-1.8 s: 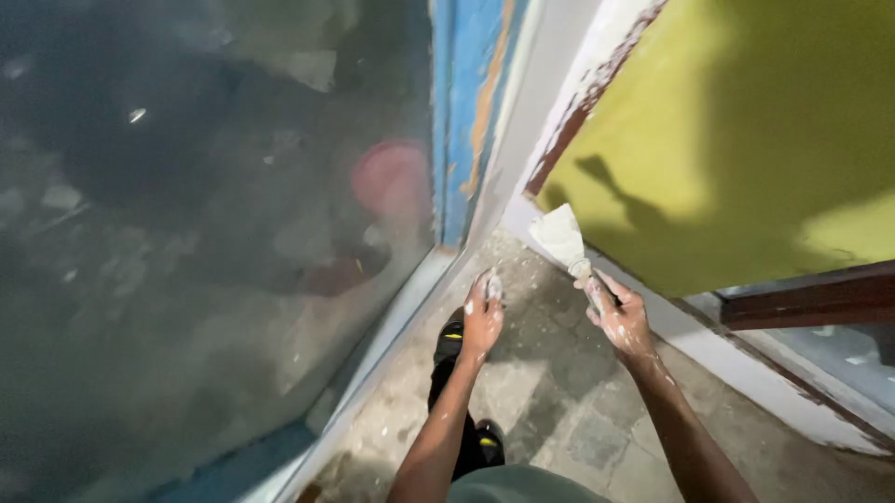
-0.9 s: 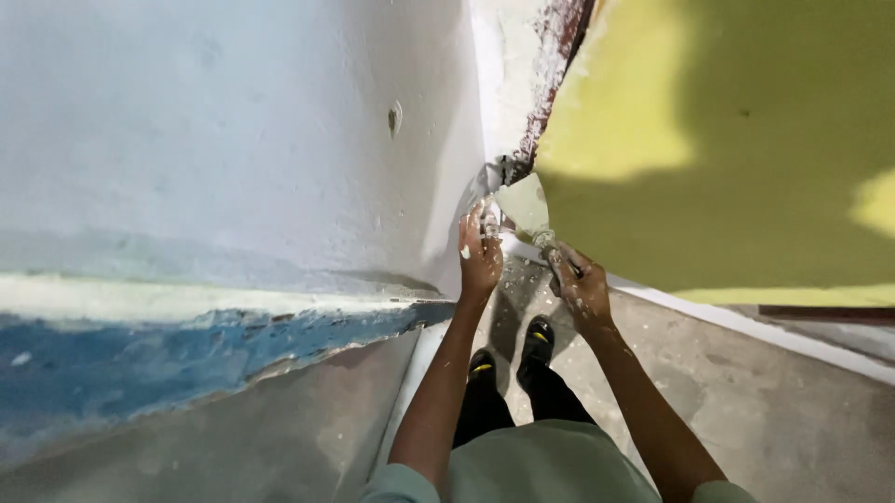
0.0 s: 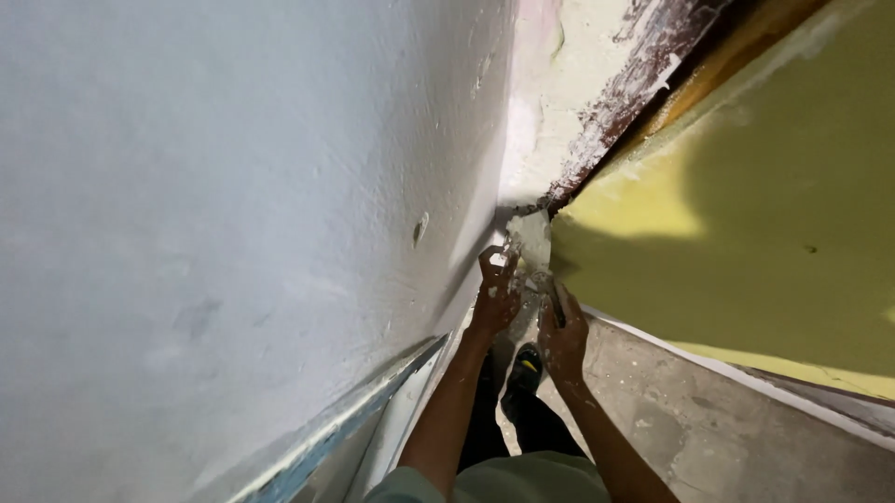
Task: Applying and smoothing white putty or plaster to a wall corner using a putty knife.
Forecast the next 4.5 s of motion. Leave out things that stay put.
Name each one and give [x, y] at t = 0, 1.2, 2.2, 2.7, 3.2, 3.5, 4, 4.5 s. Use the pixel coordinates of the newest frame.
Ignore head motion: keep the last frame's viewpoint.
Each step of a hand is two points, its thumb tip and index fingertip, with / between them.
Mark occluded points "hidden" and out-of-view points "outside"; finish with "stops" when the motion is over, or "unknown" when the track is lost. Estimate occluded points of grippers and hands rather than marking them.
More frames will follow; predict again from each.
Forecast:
putty knife: [536, 258] [535, 287] [514, 254] [539, 255] [537, 288] [530, 278] [533, 274] [538, 278]
left hand: [509, 280]/[513, 250] [501, 238]/[500, 218] [487, 294]/[484, 271] [490, 287]/[492, 260] [490, 275]/[493, 243] [480, 276]/[488, 246] [465, 268]/[490, 246] [459, 279]/[489, 251]
right hand: [545, 299]/[556, 280] [544, 324]/[550, 306] [513, 296]/[513, 279] [572, 296]/[553, 274] [553, 333]/[552, 306] [545, 323]/[546, 297] [552, 323]/[546, 298] [563, 325]/[556, 302]

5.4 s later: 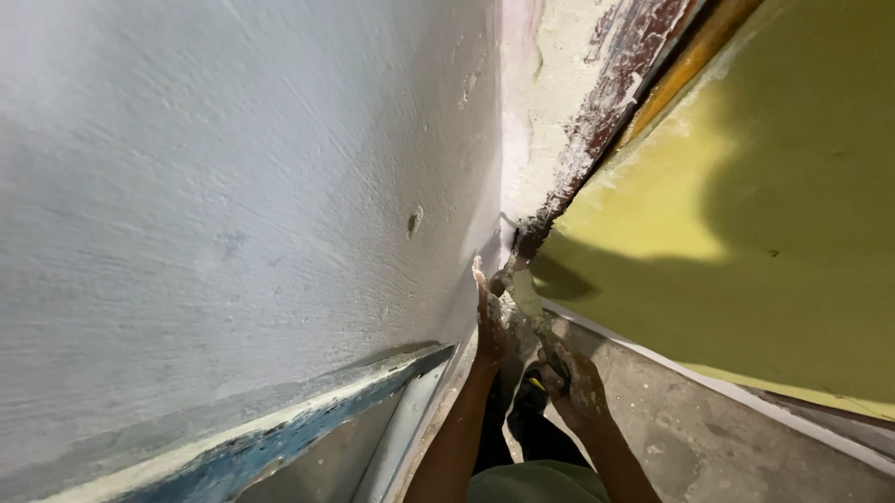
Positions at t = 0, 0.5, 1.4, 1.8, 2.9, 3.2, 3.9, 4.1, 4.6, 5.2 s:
putty knife: [530, 306] [524, 310] [523, 275] [519, 255] [511, 256] [522, 240] [551, 323] [553, 353] outside outside
left hand: [491, 295]/[484, 265] [501, 310]/[489, 291] [505, 330]/[485, 299] [496, 329]/[491, 303] [403, 367]/[404, 340] [373, 353]/[378, 325] [490, 339]/[499, 316] [487, 364]/[490, 340] outside outside
right hand: [563, 348]/[543, 347] [561, 348]/[541, 345] [512, 339]/[519, 299] [498, 297]/[501, 282] [494, 301]/[501, 280] [507, 275]/[515, 258] [561, 405]/[569, 359] [577, 420]/[570, 380] outside outside

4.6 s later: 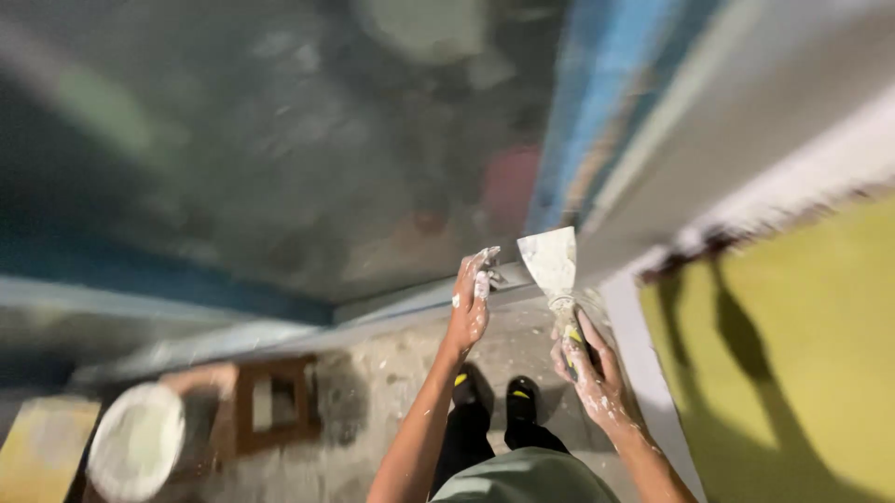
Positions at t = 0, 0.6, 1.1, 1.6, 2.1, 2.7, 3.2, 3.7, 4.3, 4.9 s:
putty knife: [557, 284] [224, 416] outside [62, 410] [125, 399] [129, 408] [144, 399] [165, 398] [174, 391] [142, 394]
white bucket of putty: [136, 442] [136, 442] [136, 442] [136, 442] [136, 442] [160, 380] stops
left hand: [484, 277]/[488, 254] [145, 498]/[138, 474] outside outside [94, 452]/[93, 448] [135, 436]/[130, 439] stops
right hand: [566, 343]/[565, 305] [263, 445]/[251, 422] outside [88, 425]/[91, 407] [130, 395]/[131, 387] [127, 409]/[133, 404] [144, 400]/[147, 399] [167, 404]/[169, 394] [173, 395]/[178, 385] [147, 389]/[149, 387]

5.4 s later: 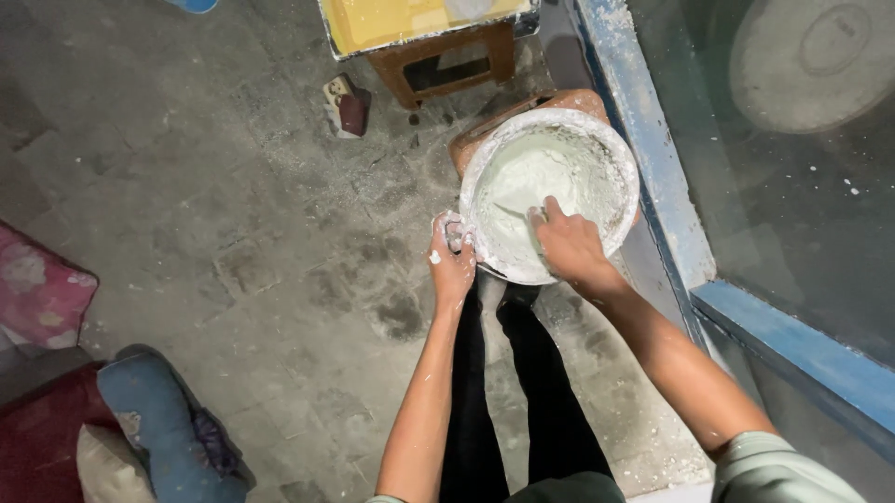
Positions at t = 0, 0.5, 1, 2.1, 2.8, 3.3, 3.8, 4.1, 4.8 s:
putty knife: [522, 214] [528, 224] [538, 210] [527, 225] [529, 219] [542, 227] [534, 216] [524, 225] [548, 233]
right hand: [548, 236]/[537, 213] [545, 233]/[547, 226] [550, 232]/[556, 228] [528, 241]/[533, 231] [533, 237]/[536, 225] [552, 235]/[548, 223] [543, 224]/[549, 206] [528, 241]/[532, 222] [563, 242]/[563, 236]

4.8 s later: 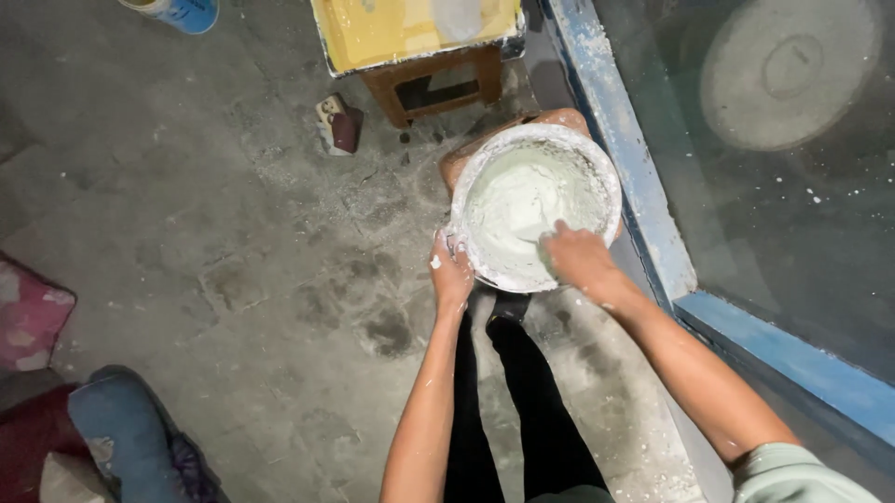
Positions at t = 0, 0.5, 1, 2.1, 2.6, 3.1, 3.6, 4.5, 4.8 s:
putty knife: [536, 240] [524, 238] [526, 243] [538, 222] [512, 236] [535, 247] [507, 247] [516, 238] [506, 227]
left hand: [457, 242]/[450, 226] [458, 243]/[447, 226] [457, 244]/[446, 225] [457, 246]/[450, 228] [458, 249]/[445, 224] [458, 254]/[443, 226] [459, 254]/[439, 227] [461, 251]/[433, 226] [458, 252]/[428, 227]
right hand: [550, 249]/[550, 243] [541, 246]/[537, 237] [541, 255]/[543, 250] [540, 227]/[538, 215] [520, 233]/[521, 227] [534, 261]/[530, 250] [511, 251]/[515, 238] [521, 252]/[526, 241] [510, 255]/[516, 235]

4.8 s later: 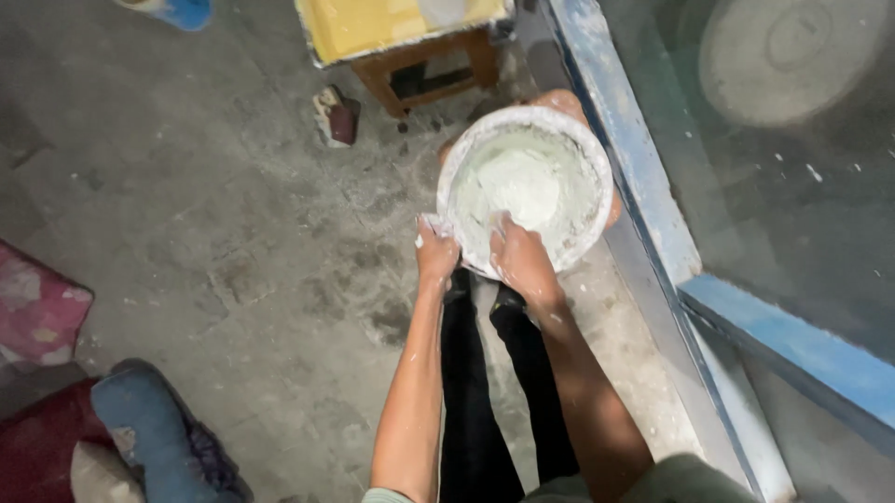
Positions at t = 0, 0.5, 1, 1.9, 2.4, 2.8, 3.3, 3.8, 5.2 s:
putty knife: [495, 218] [510, 225] [495, 224] [489, 231] [496, 219] [502, 210] [498, 197] [512, 227] [515, 221]
left hand: [450, 245]/[421, 220] [454, 244]/[423, 219] [453, 244]/[428, 220] [471, 237]/[445, 220] stops
right hand: [499, 246]/[506, 226] [511, 244]/[518, 232] [507, 237]/[498, 232] [490, 242]/[500, 225] [498, 230]/[505, 224] [522, 226]/[513, 204] [525, 220]/[515, 197] [541, 236]/[527, 217] [515, 229]/[518, 218]

